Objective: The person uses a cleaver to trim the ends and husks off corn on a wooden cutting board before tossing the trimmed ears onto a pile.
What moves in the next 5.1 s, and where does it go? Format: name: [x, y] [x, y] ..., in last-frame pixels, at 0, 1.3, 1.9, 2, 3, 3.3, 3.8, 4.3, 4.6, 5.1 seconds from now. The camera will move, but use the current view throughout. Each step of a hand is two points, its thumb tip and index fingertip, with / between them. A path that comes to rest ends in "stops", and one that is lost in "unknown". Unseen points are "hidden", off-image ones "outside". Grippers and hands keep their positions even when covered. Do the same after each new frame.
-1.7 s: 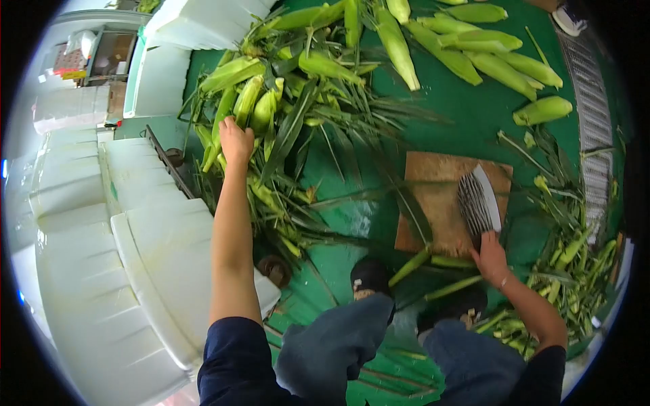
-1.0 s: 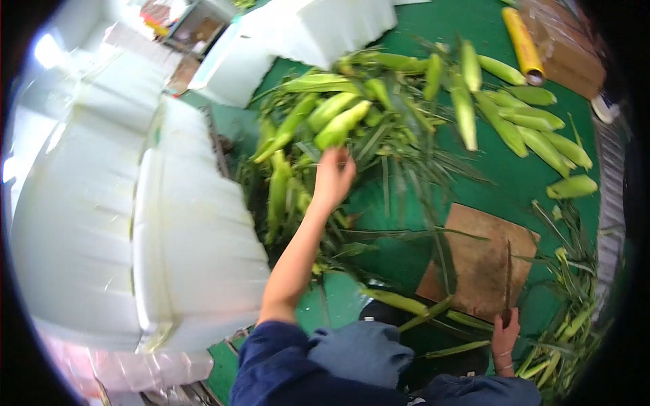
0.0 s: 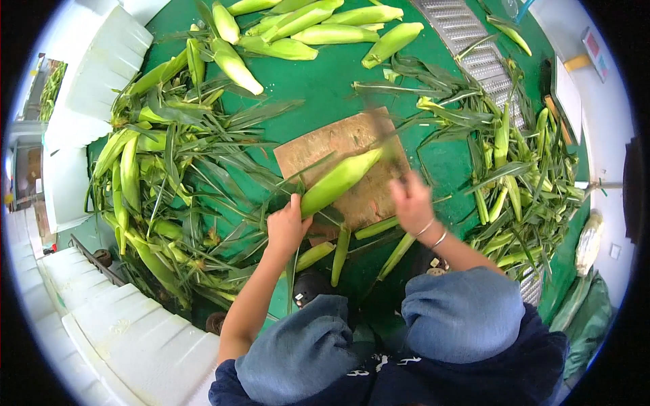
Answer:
cleaver with wooden handle: [381, 132] [358, 147] [364, 187] [360, 187] [345, 203] [360, 151] [457, 133] [397, 199] [469, 172] [343, 181]
ear of corn in green husk: [340, 181] [331, 189] [337, 196] [336, 197] [328, 246] [275, 219] [286, 42] [282, 17] stops
ear of corn in green husk: [236, 67] [236, 67] [236, 67] [236, 67] [236, 67] [236, 67] [236, 67] [215, 67] [261, 116] [321, 204]
left hand: [308, 216]/[296, 203] [328, 216]/[312, 191] [337, 222]/[319, 202] [337, 222]/[320, 202] [319, 222]/[342, 234] [270, 204]/[280, 203] [272, 23]/[278, 25] [234, 76]/[211, 86] [264, 165]/[261, 160] [318, 241]/[304, 215]
right hand: [393, 184]/[402, 188] [378, 192]/[393, 191] [373, 213]/[384, 217] [372, 217]/[384, 223] [369, 235]/[378, 234] [374, 192]/[383, 192] [458, 165]/[461, 175] [423, 238]/[430, 237] [464, 213]/[469, 222] [378, 215]/[390, 204]

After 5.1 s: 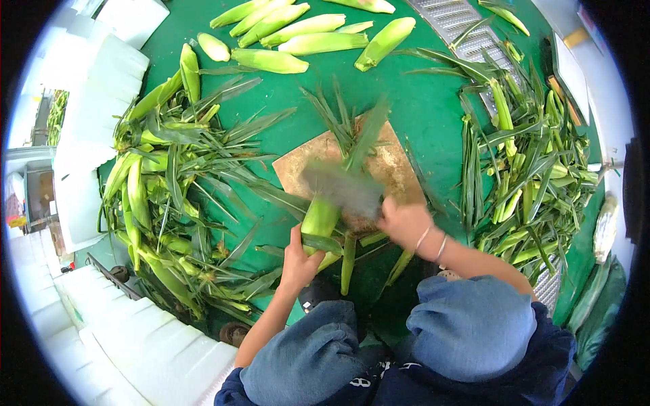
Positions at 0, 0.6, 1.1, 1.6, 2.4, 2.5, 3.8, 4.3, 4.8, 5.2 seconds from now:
cleaver with wooden handle: [343, 188] [344, 172] [348, 125] [342, 164] [438, 104] [378, 173] [525, 191] [389, 179] [435, 177] [422, 161]
ear of corn in green husk: [323, 213] [326, 187] [318, 201] [325, 200] [325, 239] [328, 235] [325, 180] [265, 5] stops
ear of corn in green husk: [137, 193] [137, 193] [137, 193] [137, 193] [137, 193] [137, 193] [137, 193] [137, 193] [163, 169] [349, 165]
left hand: [322, 250]/[306, 225] [332, 198]/[316, 174] [320, 218]/[307, 191] [323, 223]/[310, 195] [346, 214]/[328, 202] [348, 212]/[329, 201] [288, 185]/[289, 184] [228, 56]/[223, 56] [173, 197]/[153, 192] [353, 178]/[335, 153]
right hand: [382, 220]/[393, 208] [366, 221]/[380, 216] [380, 186]/[396, 182] [371, 212]/[385, 214] [426, 184]/[427, 191] [387, 211]/[394, 209] [511, 212]/[511, 222] [412, 217]/[424, 219] [442, 221]/[451, 224] [429, 205]/[440, 213]

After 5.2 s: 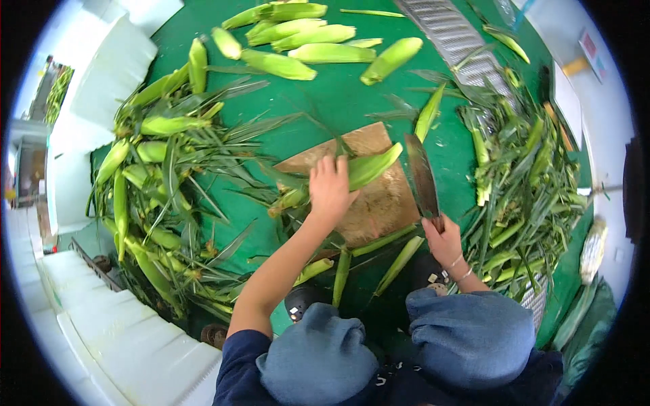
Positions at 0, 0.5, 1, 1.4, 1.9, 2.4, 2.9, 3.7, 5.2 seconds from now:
cleaver with wooden handle: [421, 178] [393, 170] [479, 150] [476, 121] [426, 127] [355, 181] [453, 176] [442, 186] [413, 170]
ear of corn in green husk: [353, 174] [356, 192] [345, 180] [364, 184] [358, 219] [344, 235] [324, 103] outside hidden
ear of corn in green husk: [173, 125] [173, 125] [173, 125] [173, 125] [173, 125] [173, 125] [173, 125] [186, 138] [365, 174]
left hand: [354, 188]/[340, 161] [306, 225]/[301, 204] [383, 227]/[374, 197] [346, 211]/[332, 183] [352, 205]/[367, 213] [336, 226]/[345, 233] [318, 102]/[317, 90] [217, 156]/[218, 156] [343, 204]/[335, 173]
right hand: [424, 220]/[434, 229] [411, 206]/[418, 211] [471, 182]/[477, 200] [430, 186]/[436, 190] [421, 189]/[429, 201] [381, 221]/[392, 218] [446, 226]/[452, 237] [446, 229]/[456, 238] [426, 214]/[440, 223]

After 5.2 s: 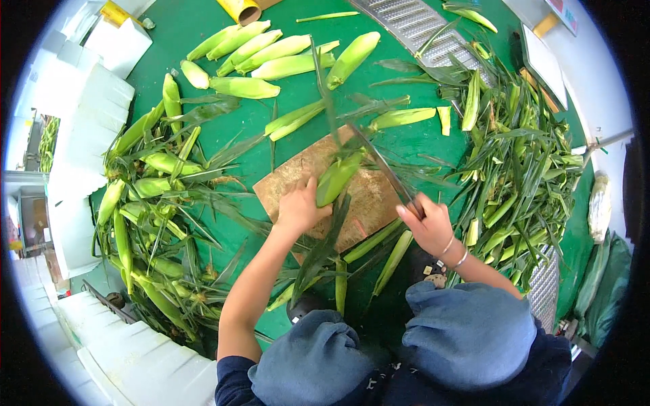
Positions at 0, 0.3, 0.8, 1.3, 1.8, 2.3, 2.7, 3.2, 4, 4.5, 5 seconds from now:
cleaver with wooden handle: [381, 164] [364, 169] [362, 117] [364, 157] [500, 108] [381, 120] [505, 146] [399, 116] [424, 114] [413, 103] [381, 158]
ear of corn in green husk: [338, 178] [329, 190] [326, 215] [328, 220] [275, 118] [277, 5] [277, 5] hidden hidden hidden hidden
ear of corn in green husk: [171, 163] [171, 163] [171, 163] [171, 163] [171, 163] [174, 170] [176, 176] [338, 178] [335, 212] [350, 173] [318, 189]
left hand: [325, 211]/[311, 182] [318, 219]/[304, 188] [333, 217]/[319, 195] [329, 220]/[321, 197] [249, 106]/[265, 100] [172, 143]/[162, 153] [200, 191]/[191, 193] [307, 210]/[295, 186] [322, 248]/[323, 251] [332, 203]/[319, 172] [317, 218]/[300, 188]
right hand: [402, 207]/[420, 212] [375, 199]/[387, 195] [381, 180]/[392, 185] [359, 212]/[371, 207] [501, 166]/[513, 155] [401, 157]/[408, 166] [503, 172]/[501, 178] [422, 177]/[429, 181] [442, 148]/[452, 157] [431, 165]/[442, 168] [399, 189]/[407, 193]

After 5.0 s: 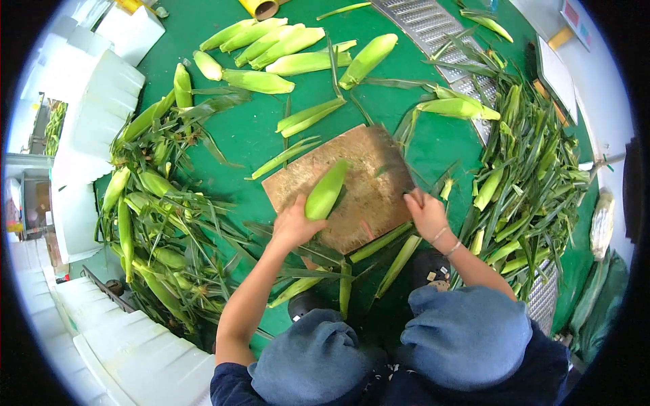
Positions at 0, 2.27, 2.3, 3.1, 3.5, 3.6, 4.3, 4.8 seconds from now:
cleaver with wooden handle: [391, 162] [392, 104] [368, 144] [339, 115] [493, 157] [495, 154] [425, 182] [443, 86]
ear of corn in green husk: [326, 190] [249, 37] stops
ear of corn in green husk: [156, 184] [336, 173] [338, 173] [331, 208] [278, 144] [275, 102] [280, 12] hidden
ear of corn in green husk: [116, 188] [116, 188] [116, 188] [116, 188] [116, 188] [116, 188] [216, 179] [320, 178]
left hand: [323, 220]/[307, 188] [333, 198]/[317, 166] [333, 197]/[318, 165] [348, 218]/[341, 192] [245, 138]/[258, 138] [241, 96]/[254, 93] [218, 201]/[206, 184] [290, 208]/[275, 189]
right hand: [407, 195]/[414, 200] [406, 165]/[414, 168] [394, 183]/[402, 183] [341, 177]/[344, 164] [483, 196]/[498, 182] [482, 204]/[502, 183] [432, 232]/[442, 230] [409, 182]/[416, 173]

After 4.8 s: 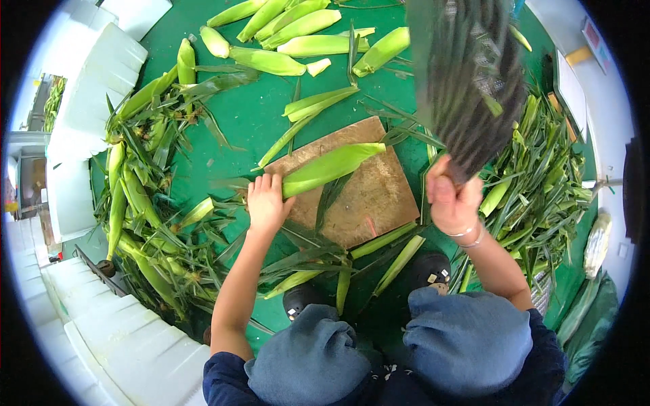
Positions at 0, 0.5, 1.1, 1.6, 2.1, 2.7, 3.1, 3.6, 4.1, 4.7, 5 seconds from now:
cleaver with wooden handle: [467, 86] [412, 92] [445, 114] [391, 168] [345, 97] [533, 142] [414, 172] [508, 185] [484, 62] [418, 137] [492, 124]
ear of corn in green husk: [330, 167] [330, 184] [337, 179] [344, 170] [346, 198] [370, 120] [256, 19] stops
ear of corn in green husk: [140, 198] [140, 198] [140, 198] [140, 198] [140, 198] [140, 198] [140, 198] [124, 210] [331, 178] [296, 198] [315, 189]
left hand: [294, 196]/[280, 175] [307, 216]/[291, 214] [387, 207]/[375, 189] [342, 183]/[325, 164] [345, 198]/[349, 184] [310, 97]/[324, 99] [245, 46]/[253, 47] [157, 218]/[153, 225] [302, 220]/[293, 206] [293, 223]/[317, 233] [393, 219]/[384, 209]
right hand: [424, 180]/[432, 172] [421, 164]/[429, 166] [449, 164]/[454, 164] [406, 200]/[413, 197] [351, 178]/[357, 166] [506, 196]/[512, 195] [439, 221]/[442, 220] [516, 220]/[524, 212] [458, 154]/[459, 152] [438, 171]/[445, 174] [486, 176]/[489, 179]

